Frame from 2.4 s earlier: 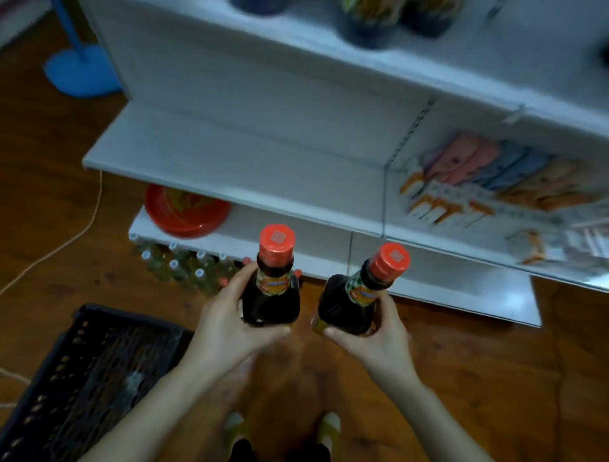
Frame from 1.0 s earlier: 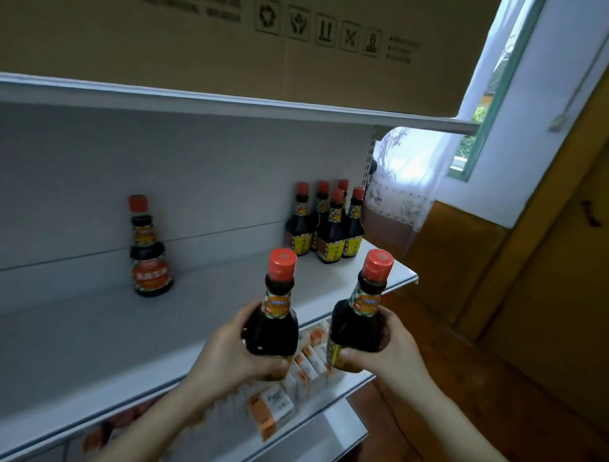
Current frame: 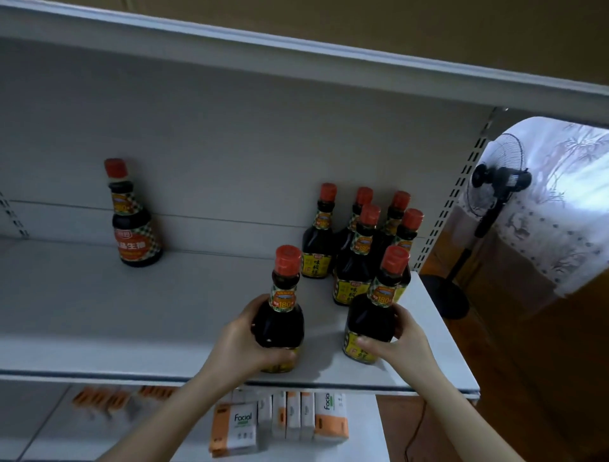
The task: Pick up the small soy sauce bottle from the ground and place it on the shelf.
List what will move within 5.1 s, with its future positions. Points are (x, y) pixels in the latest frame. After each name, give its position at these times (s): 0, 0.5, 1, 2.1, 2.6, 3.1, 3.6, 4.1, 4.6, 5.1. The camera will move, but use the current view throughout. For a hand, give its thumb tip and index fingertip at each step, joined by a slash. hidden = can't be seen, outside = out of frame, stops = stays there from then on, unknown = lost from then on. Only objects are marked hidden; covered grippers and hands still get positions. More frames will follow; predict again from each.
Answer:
small soy sauce bottle with yellow label: (280, 316) (300, 283) (319, 259) (320, 259) (320, 259) (320, 259) (320, 259) (320, 259) (320, 259) hidden
small soy sauce bottle with yellow label: (374, 312) (375, 312) (376, 311) (427, 297) (418, 298) (413, 292) (411, 292) (410, 294) (410, 294) hidden
left hand: (295, 358)/(282, 297) (312, 316)/(288, 277) (328, 287)/(307, 260) (325, 351)/(304, 341) (330, 344)/(310, 322) (328, 347)/(307, 333) (329, 345)/(307, 329) (333, 344)/(312, 315) (66, 415)/(79, 348) outside
right hand: (356, 342)/(376, 301) (358, 341)/(379, 299) (358, 343)/(378, 301) (405, 328)/(436, 305) (395, 336)/(414, 300) (384, 326)/(408, 309) (383, 327)/(407, 311) (386, 347)/(419, 326) (180, 372)/(222, 327) outside

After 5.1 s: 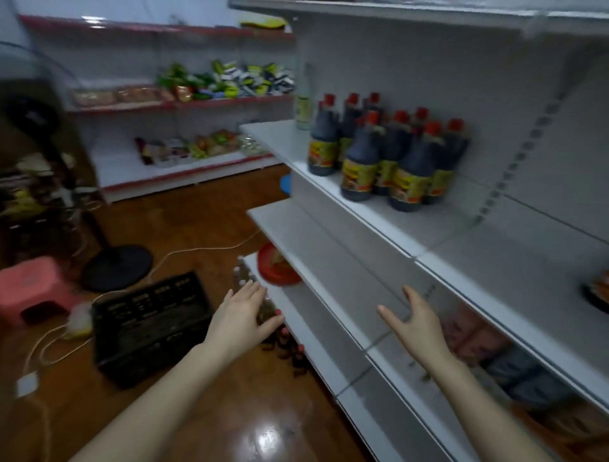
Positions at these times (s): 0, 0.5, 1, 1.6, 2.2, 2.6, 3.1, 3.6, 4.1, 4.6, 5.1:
small soy sauce bottle with yellow label and white sticker: hidden (265, 334) (265, 334) (265, 334) (265, 334) (265, 334) (267, 339) (263, 344) (252, 343) (238, 301) (227, 230)
small soy sauce bottle with yellow label: (299, 360) (299, 360) (299, 360) (299, 360) (299, 360) (299, 360) (298, 362) (286, 365) (270, 368) (268, 352) (276, 315)
left hand: (288, 312)/(269, 276) (233, 258)/(219, 242) (231, 242)/(228, 230) (224, 302)/(226, 292) (251, 347)/(253, 332) (265, 346)/(263, 325) (267, 348)/(265, 331) (265, 355)/(265, 337) (252, 357)/(256, 339) (238, 321)/(245, 298) (219, 248)/(242, 230)
right hand: (380, 309)/(403, 287) (292, 246)/(309, 234) (283, 237)/(302, 233) (259, 325)/(283, 328) (275, 369)/(295, 372) (286, 363)/(310, 366) (287, 363)/(304, 368) (276, 368)/(293, 372) (259, 369)/(275, 376) (255, 356)/(277, 365) (258, 319)/(293, 330)

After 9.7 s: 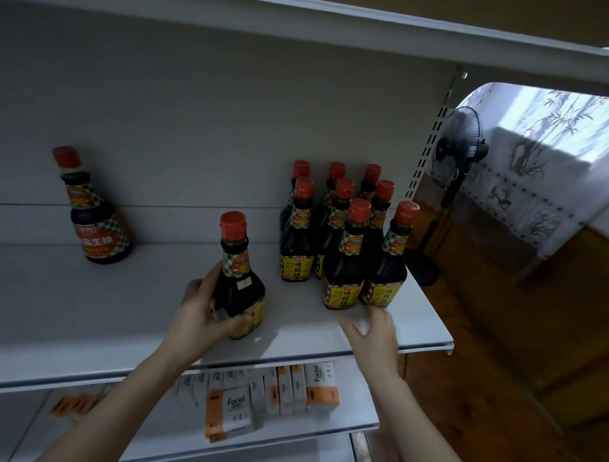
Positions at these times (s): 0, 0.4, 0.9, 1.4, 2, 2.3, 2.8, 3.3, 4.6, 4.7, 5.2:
small soy sauce bottle with yellow label and white sticker: (239, 284) (278, 277) (301, 263) (302, 264) (303, 263) (303, 262) (303, 262) (304, 263) hidden hidden hidden
left hand: (250, 318)/(228, 260) (280, 309)/(266, 267) (302, 288)/(288, 243) (305, 295)/(287, 245) (305, 296)/(287, 245) (304, 295)/(288, 245) (302, 296)/(286, 245) (310, 293)/(286, 243) unknown
right hand: (343, 317)/(360, 303) (359, 325)/(389, 310) (362, 327)/(390, 310) (358, 323)/(389, 310) (351, 302)/(388, 283) (349, 300)/(387, 289) (351, 299)/(388, 285) (351, 300)/(393, 288) outside outside outside

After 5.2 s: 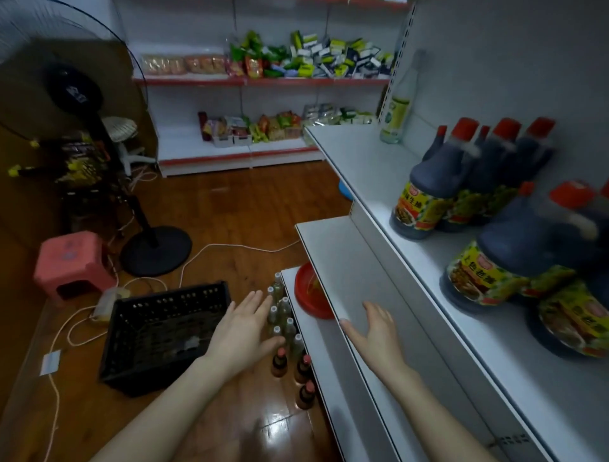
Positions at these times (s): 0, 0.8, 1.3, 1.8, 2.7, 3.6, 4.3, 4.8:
small soy sauce bottle with red label: (279, 363) (279, 363) (279, 363) (279, 363) (277, 365) (281, 348) outside outside
small soy sauce bottle with red label: (305, 395) (305, 395) (305, 395) (305, 395) (303, 402) (333, 434) hidden hidden
left hand: (287, 331)/(272, 284) (262, 324)/(274, 294) (264, 367)/(265, 347) (278, 379)/(276, 351) (274, 384)/(276, 358) (260, 389)/(286, 336) unknown
right hand: (342, 318)/(363, 300) (301, 358)/(331, 363) (292, 391)/(317, 395) (291, 396)/(315, 398) (286, 400)/(308, 403) (288, 414)/(332, 433) unknown

